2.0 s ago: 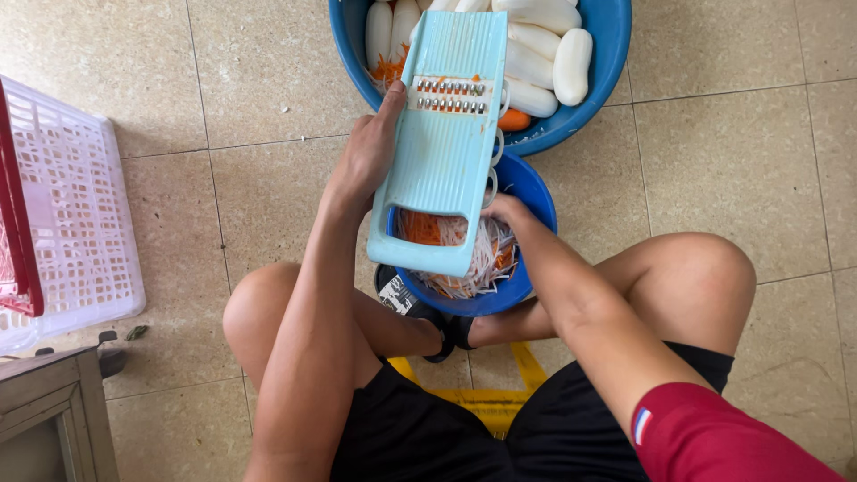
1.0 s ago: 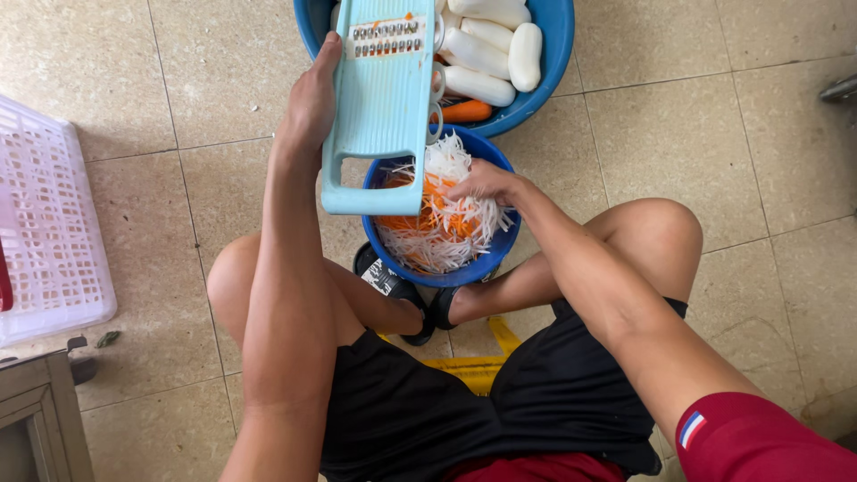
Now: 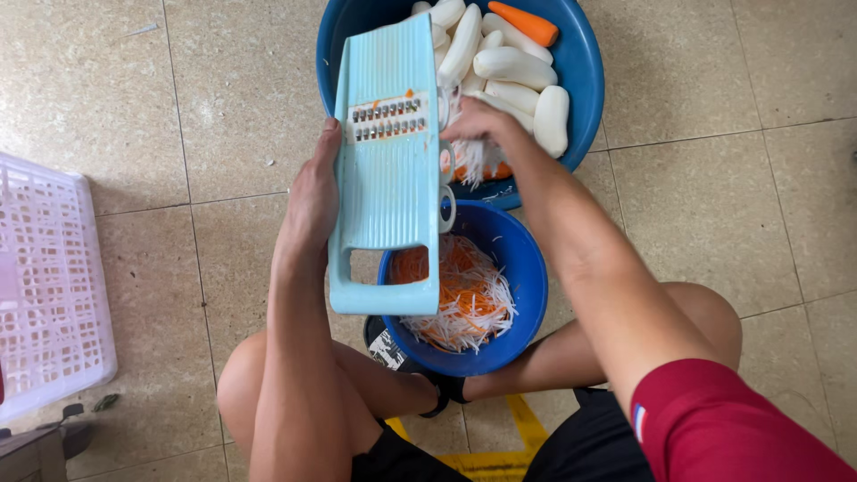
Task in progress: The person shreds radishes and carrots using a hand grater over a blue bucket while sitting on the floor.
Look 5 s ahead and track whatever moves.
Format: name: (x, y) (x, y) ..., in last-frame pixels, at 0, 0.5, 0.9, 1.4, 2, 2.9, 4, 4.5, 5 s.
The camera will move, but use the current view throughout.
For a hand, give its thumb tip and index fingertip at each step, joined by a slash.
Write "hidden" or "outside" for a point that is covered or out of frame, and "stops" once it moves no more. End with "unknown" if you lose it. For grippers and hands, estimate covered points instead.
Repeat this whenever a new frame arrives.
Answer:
light blue hand grater: (387, 163) (409, 162) (410, 166) (400, 163) (385, 155) (364, 137) (393, 151) stops
handful of shredded radish and carrot: (458, 297) (458, 297) (465, 292) (457, 298) (469, 288) (438, 132) (479, 164) stops
left hand: (330, 129)/(339, 145) (354, 122)/(365, 139) (358, 130)/(365, 143) (345, 128)/(363, 145) (329, 131)/(343, 126) (305, 111)/(310, 113) (337, 118)/(357, 125) (337, 117)/(359, 128) (331, 127)/(358, 128)
right hand: (441, 140)/(449, 114) (454, 209)/(443, 199) (413, 288)/(414, 245) (440, 290)/(436, 256) (465, 289)/(450, 249) (423, 166)/(416, 125) (411, 276)/(404, 263) (427, 295)/(414, 286) (458, 291)/(447, 266)

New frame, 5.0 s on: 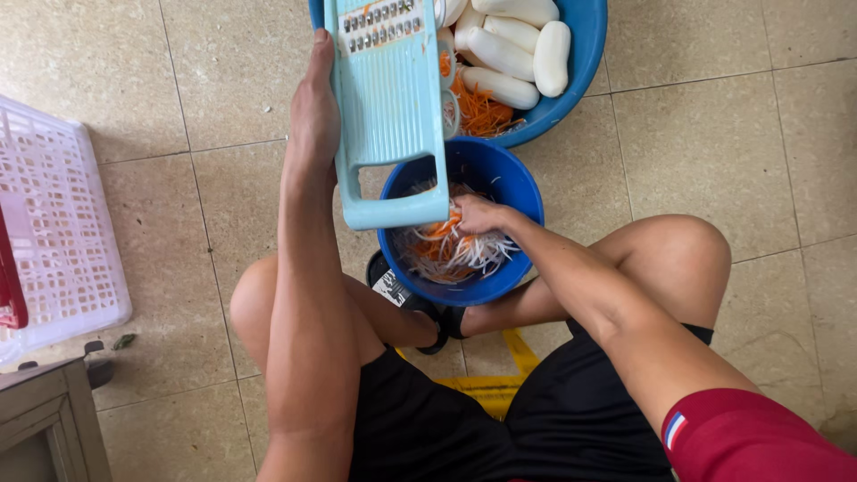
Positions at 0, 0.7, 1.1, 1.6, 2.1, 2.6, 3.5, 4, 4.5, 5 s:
light blue hand grater: (388, 80) (370, 78) (369, 74) (390, 81) (396, 97) (392, 91) (394, 97) (398, 92) (397, 83) (404, 85)
long peeled carrot: hidden hidden hidden hidden hidden (524, 134) outside outside stops
handful of shredded radish and carrot: (457, 241) (485, 171) (475, 71) (468, 97) stops
left hand: (321, 45)/(351, 56) (304, 44)/(349, 57) (301, 35)/(331, 45) (329, 38)/(339, 55) (340, 42)/(341, 68) (332, 39)/(346, 75) (337, 48)/(338, 70) (338, 41)/(348, 71) (335, 33)/(352, 67) (344, 29)/(349, 49)
right hand: (455, 239)/(445, 215) (491, 178)/(471, 140) (462, 78)/(454, 36) (476, 116)/(469, 96) (489, 142)/(489, 144) (503, 136)/(503, 121) outside (493, 95)/(482, 87) (504, 87)/(506, 71) (433, 158)/(424, 151)

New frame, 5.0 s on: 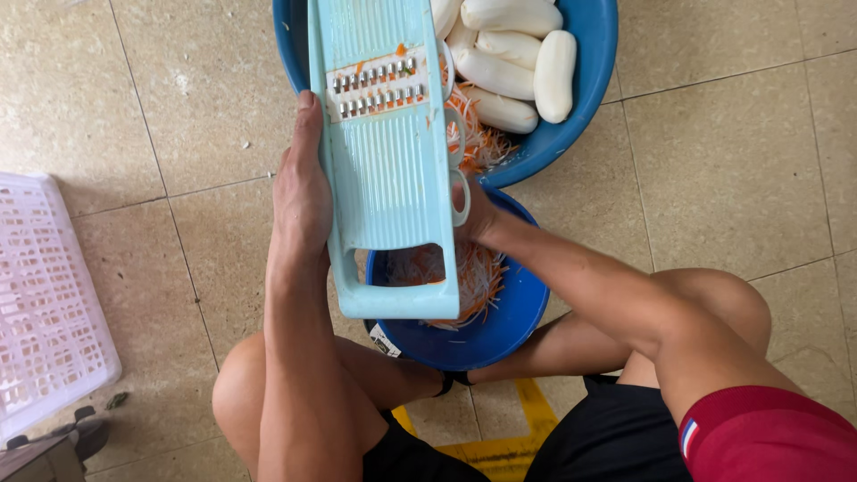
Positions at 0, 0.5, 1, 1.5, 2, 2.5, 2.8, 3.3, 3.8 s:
light blue hand grater: (386, 145) (355, 127) (358, 124) (361, 134) (354, 129) (317, 125) (303, 136) (326, 129) (339, 130)
handful of shredded radish and carrot: (462, 281) (462, 281) (451, 268) (462, 289) (472, 307) (518, 186) (474, 100) (466, 107) (475, 114)
left hand: (307, 101)/(322, 100) (266, 95)/(305, 99) (269, 107)/(287, 90) (259, 119)/(306, 95) (250, 125)/(315, 112) (226, 132)/(255, 94) (205, 131)/(255, 94) (235, 114)/(268, 112) (247, 109)/(291, 114)
right hand: (427, 205)/(417, 192) (407, 270)/(411, 252) (422, 272)/(414, 253) (452, 260)/(444, 242) (474, 275)/(471, 258) (528, 174)/(539, 163) (475, 102)/(490, 84) (472, 165)/(451, 116) (508, 94)/(528, 99)

